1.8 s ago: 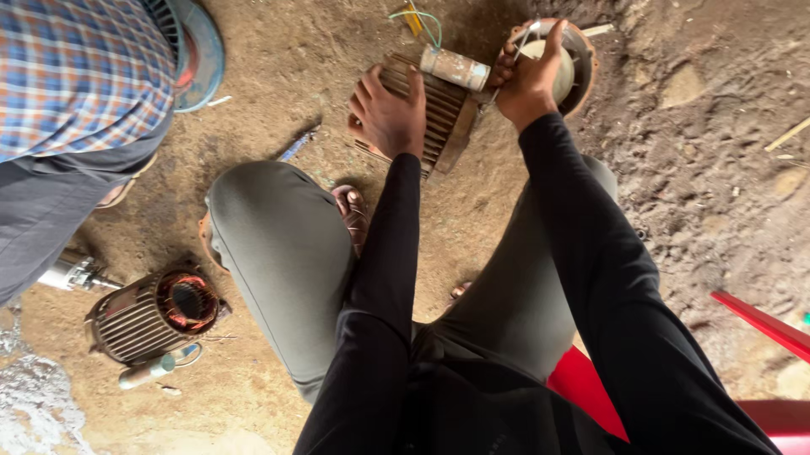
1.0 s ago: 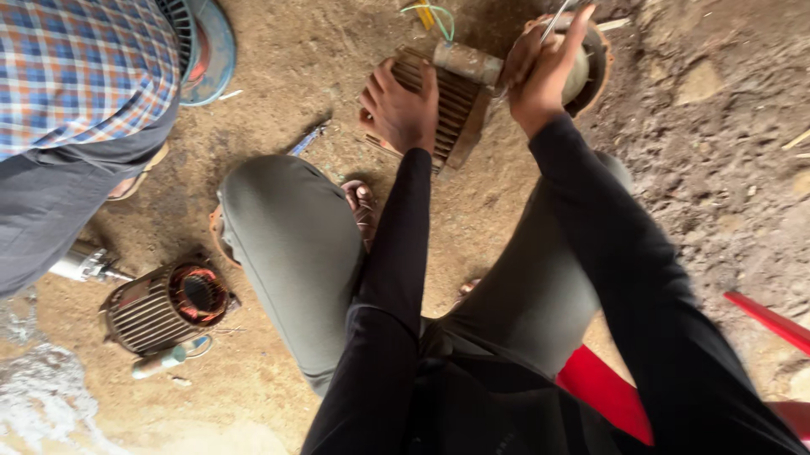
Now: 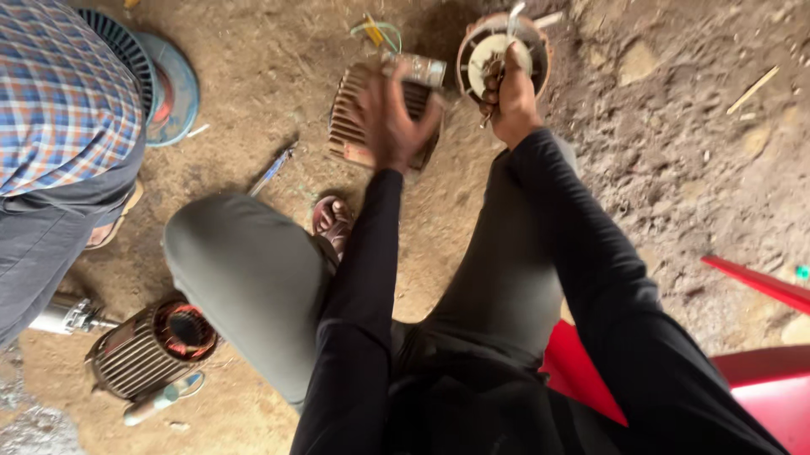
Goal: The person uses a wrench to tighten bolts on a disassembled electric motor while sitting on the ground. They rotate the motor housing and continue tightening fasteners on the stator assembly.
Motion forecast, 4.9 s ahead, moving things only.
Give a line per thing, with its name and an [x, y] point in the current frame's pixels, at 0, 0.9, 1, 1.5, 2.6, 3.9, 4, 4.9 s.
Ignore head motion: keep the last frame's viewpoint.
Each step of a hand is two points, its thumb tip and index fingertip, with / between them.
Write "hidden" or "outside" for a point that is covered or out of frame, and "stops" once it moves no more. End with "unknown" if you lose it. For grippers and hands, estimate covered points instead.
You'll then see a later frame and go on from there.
ribbed brown motor housing with capacitor: [383, 116] [395, 108] [395, 101] [399, 110] [401, 101] [397, 103] [396, 95] [400, 108]
silver wrench: [501, 66] [476, 59] [477, 55] [481, 52] [487, 58] [480, 60] [490, 49] [478, 60]
left hand: [440, 94]/[398, 58] [462, 89]/[431, 49] [464, 88]/[433, 49] [458, 101]/[435, 51] [469, 91]/[440, 48] [470, 89]/[442, 47] [479, 94]/[442, 46] [467, 86]/[442, 49]
right hand: [517, 41]/[500, 70] [509, 26]/[477, 55] [507, 22]/[474, 52] [499, 15]/[469, 28] [517, 17]/[485, 35] [499, 18]/[479, 58] [520, 10]/[497, 51] [519, 20]/[474, 44]

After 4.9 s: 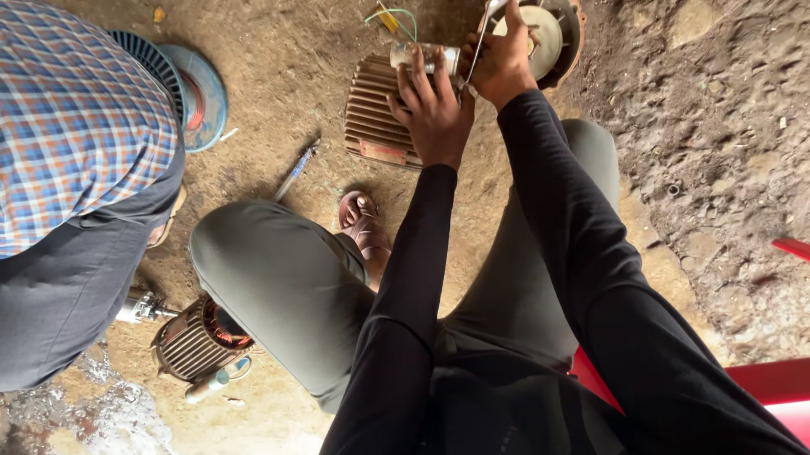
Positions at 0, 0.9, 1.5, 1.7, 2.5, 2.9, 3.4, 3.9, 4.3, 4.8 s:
silver wrench: [478, 48] [509, 77] [477, 80] [475, 87] [474, 99] [467, 96] [477, 88] [470, 84] stops
left hand: [466, 80]/[435, 45] [463, 96]/[422, 58] [372, 84]/[342, 81] [374, 87]/[345, 81] [369, 80]/[345, 77] [368, 81]/[347, 77] [369, 80]/[348, 78] [371, 81]/[352, 81] [375, 83]/[354, 84] [379, 81]/[356, 83]
right hand: outside/[473, 32] [490, 68]/[482, 75] [458, 98]/[461, 98] [457, 98]/[463, 94] [453, 86]/[452, 96] [454, 80]/[455, 100] [452, 89]/[457, 101] [452, 94]/[456, 94] [452, 95]/[459, 91] [455, 97]/[460, 98]

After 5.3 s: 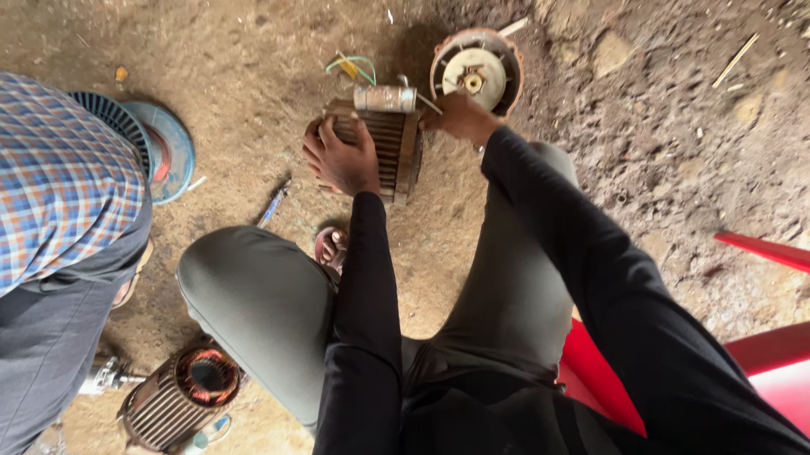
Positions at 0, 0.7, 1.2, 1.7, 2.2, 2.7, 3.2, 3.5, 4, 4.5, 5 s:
silver wrench: [440, 112] [437, 106] [440, 113] [443, 118] [441, 110] [441, 107] [455, 89] [455, 75] [448, 85] [451, 71] [428, 162]
right hand: [423, 126]/[426, 124] [422, 133]/[429, 123] [426, 120]/[434, 127] [424, 127]/[430, 127] [424, 130]/[427, 128] [425, 120]/[434, 122] [450, 119]/[448, 108] [470, 46]/[453, 76] [475, 50]/[438, 76] [487, 52]/[454, 85] [430, 175]/[438, 147]

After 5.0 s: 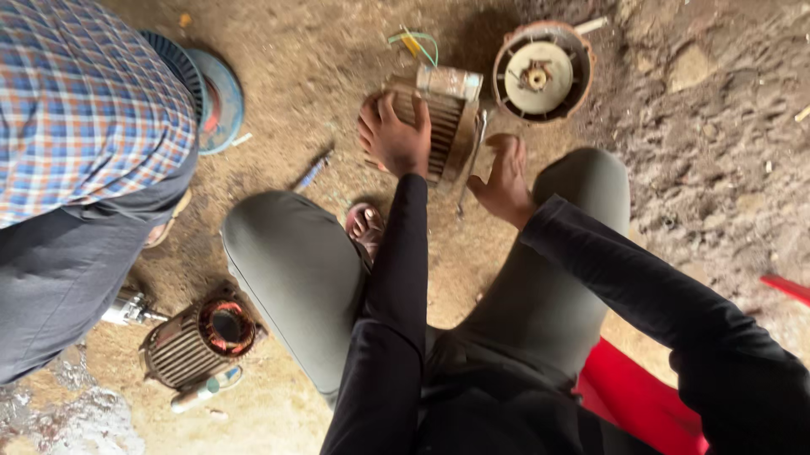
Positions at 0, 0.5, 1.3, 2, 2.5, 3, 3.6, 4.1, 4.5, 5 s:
ribbed brown motor housing with capacitor: [425, 130] [425, 131] [423, 127] [410, 140] [407, 146] [421, 146] [422, 140] [418, 138] [415, 143] [425, 135]
silver wrench: [471, 162] [471, 162] [471, 162] [471, 162] [471, 162] [471, 162] [471, 162] [471, 162] [471, 162] [475, 133]
small rusty bolt: hidden [484, 111] [477, 106] [471, 115] [468, 119] [472, 118] [478, 118] [484, 122] hidden hidden
left hand: [418, 97]/[393, 94] [414, 96]/[390, 94] [411, 94]/[390, 94] [398, 114]/[372, 114] [395, 115]/[371, 117] [403, 115]/[374, 117] [417, 109]/[389, 104] [411, 109]/[383, 102] [412, 113]/[381, 107] [416, 98]/[392, 96]
right hand: [475, 164]/[490, 137] [487, 106]/[480, 112] [477, 113]/[483, 111] [463, 116]/[479, 102] [459, 124]/[475, 113] [455, 134]/[476, 128] [469, 136]/[488, 123] [498, 125]/[507, 125] [537, 76]/[544, 82] [466, 161]/[473, 170]

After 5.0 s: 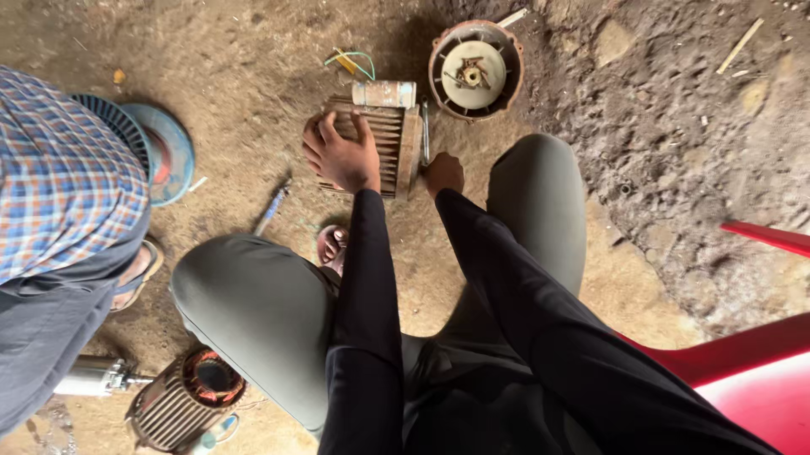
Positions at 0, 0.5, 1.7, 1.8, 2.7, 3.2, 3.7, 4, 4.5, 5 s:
ribbed brown motor housing with capacitor: [371, 148] [371, 147] [376, 145] [374, 141] [366, 139] [352, 156] [351, 134] [352, 129] stops
silver wrench: [425, 136] [438, 158] [444, 78] [440, 102] [411, 165] [410, 155] [402, 95] [440, 173] [442, 195] [439, 191]
left hand: [355, 114]/[331, 116] [360, 113]/[333, 116] [360, 111]/[341, 115] [360, 112]/[340, 114] [323, 131]/[328, 144] [316, 158]/[333, 187] [309, 93]/[292, 109] [311, 87]/[304, 114] [318, 85]/[310, 100] [318, 86]/[307, 96]
right hand: [422, 165]/[431, 172] [442, 165]/[447, 172] [433, 115]/[429, 90] [422, 114]/[421, 100] [393, 158]/[404, 168] [383, 149]/[401, 156] [374, 85]/[398, 112] [434, 153]/[434, 145] [432, 190]/[425, 158] [421, 172]/[414, 162]

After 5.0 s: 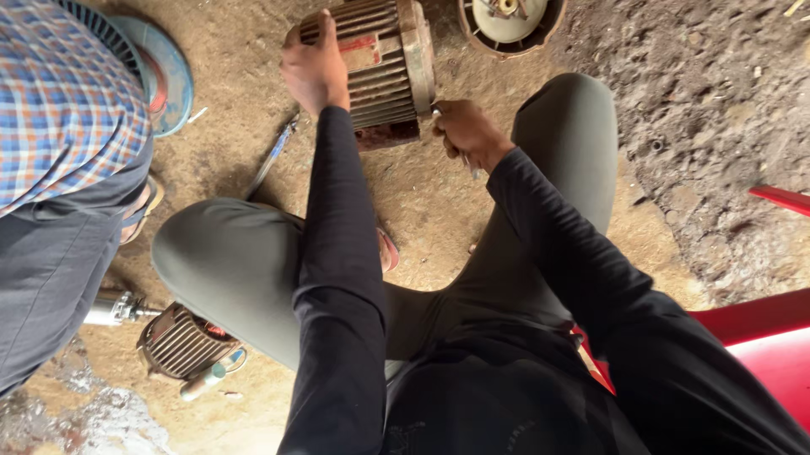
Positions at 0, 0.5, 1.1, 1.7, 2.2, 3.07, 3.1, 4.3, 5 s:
ribbed brown motor housing with capacitor: [367, 70] [367, 70] [373, 81] [372, 69] [371, 76] [360, 55] [371, 71] [340, 46] [360, 74]
silver wrench: [456, 144] [443, 149] [431, 173] [435, 159] [429, 165] [422, 152] [425, 173] [428, 121] [452, 142]
left hand: [322, 16]/[310, 28] [319, 17]/[308, 28] [320, 20]/[294, 30] [317, 22]/[316, 68] [316, 27]/[319, 70] [323, 31]/[330, 67] [322, 31]/[329, 67] [279, 16]/[295, 59] [308, 48]/[308, 62]
right hand: [436, 122]/[429, 110] [429, 124]/[424, 104] [417, 170]/[424, 184] [407, 176]/[431, 184] [422, 196]/[428, 173] [410, 189]/[424, 170] [404, 189]/[420, 169] [416, 96]/[428, 110] [432, 121]/[429, 100]

